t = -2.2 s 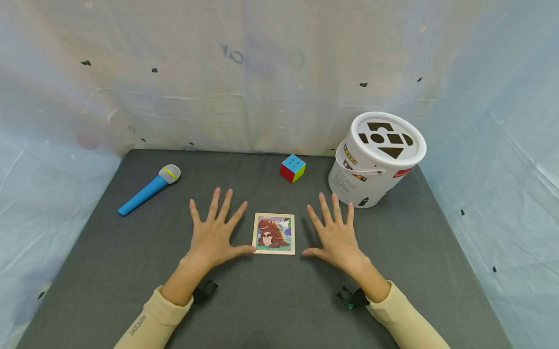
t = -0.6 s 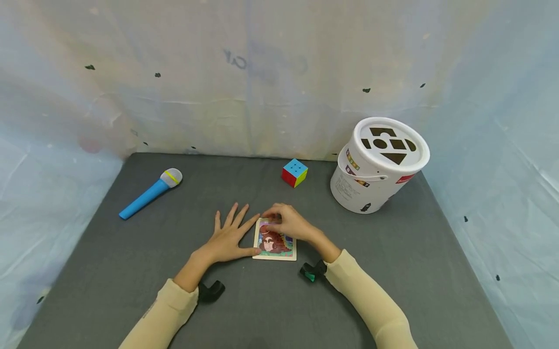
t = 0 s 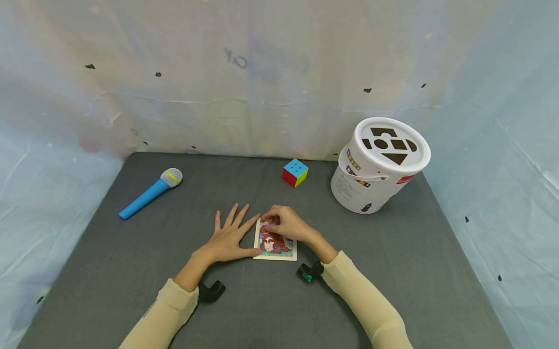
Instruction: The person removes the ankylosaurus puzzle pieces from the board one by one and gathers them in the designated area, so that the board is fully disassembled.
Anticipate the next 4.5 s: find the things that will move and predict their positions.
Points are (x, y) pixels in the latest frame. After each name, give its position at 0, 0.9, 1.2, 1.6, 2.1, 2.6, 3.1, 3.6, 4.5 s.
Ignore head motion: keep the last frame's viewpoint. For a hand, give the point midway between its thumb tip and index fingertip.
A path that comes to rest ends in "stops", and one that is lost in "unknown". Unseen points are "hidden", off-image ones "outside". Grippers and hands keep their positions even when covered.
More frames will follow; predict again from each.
pink and red-brown corner puzzle piece: (266, 228) (266, 227) (266, 227) (266, 227) (267, 227) (267, 226) (282, 220) (309, 224) (307, 226)
right hand: (258, 225) (257, 228) (257, 227) (257, 226) (258, 227) (260, 223) (277, 217) (304, 219) (301, 225)

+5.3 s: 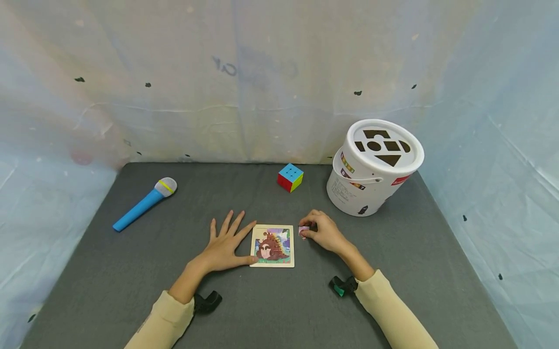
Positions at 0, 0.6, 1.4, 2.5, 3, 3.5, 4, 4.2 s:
right hand: (296, 231) (287, 227) (262, 237) (262, 238) (262, 235) stops

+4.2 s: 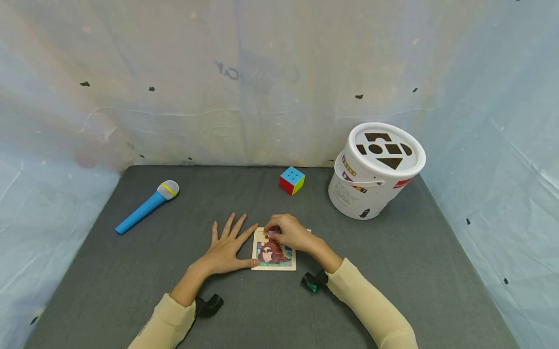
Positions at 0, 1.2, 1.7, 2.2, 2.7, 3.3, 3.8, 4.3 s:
pink puzzle piece with brown spikes: (274, 235) (301, 228) (324, 235) stops
right hand: (262, 235) (292, 228) (316, 234) (316, 234) (304, 234) (276, 244) stops

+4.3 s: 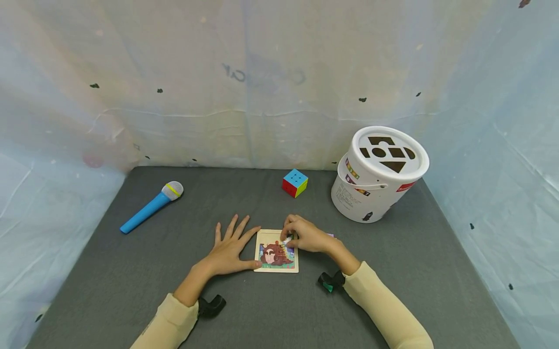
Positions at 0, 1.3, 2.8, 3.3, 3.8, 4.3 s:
white and purple corner puzzle piece: (288, 239) (287, 239) (287, 237) (287, 239) (299, 240) (337, 240)
right hand: (280, 245) (277, 241) (278, 239) (281, 237) (293, 237) (330, 236)

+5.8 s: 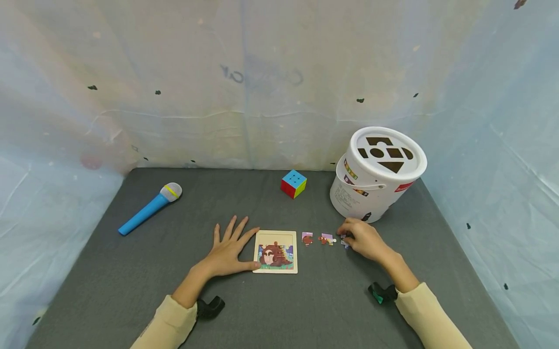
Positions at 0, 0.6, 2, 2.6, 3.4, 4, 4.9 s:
right hand: (338, 239) (287, 241) (255, 250) stops

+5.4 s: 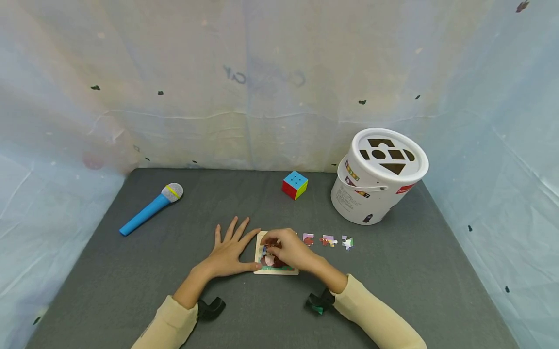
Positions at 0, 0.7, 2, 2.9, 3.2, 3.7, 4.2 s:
blue and brown dinosaur face puzzle piece: (267, 251) (309, 256) (310, 263) (310, 262) (310, 262) (309, 263) (308, 267)
right hand: (260, 249) (302, 254) (303, 263) (303, 261) (303, 262) (303, 264) (279, 249)

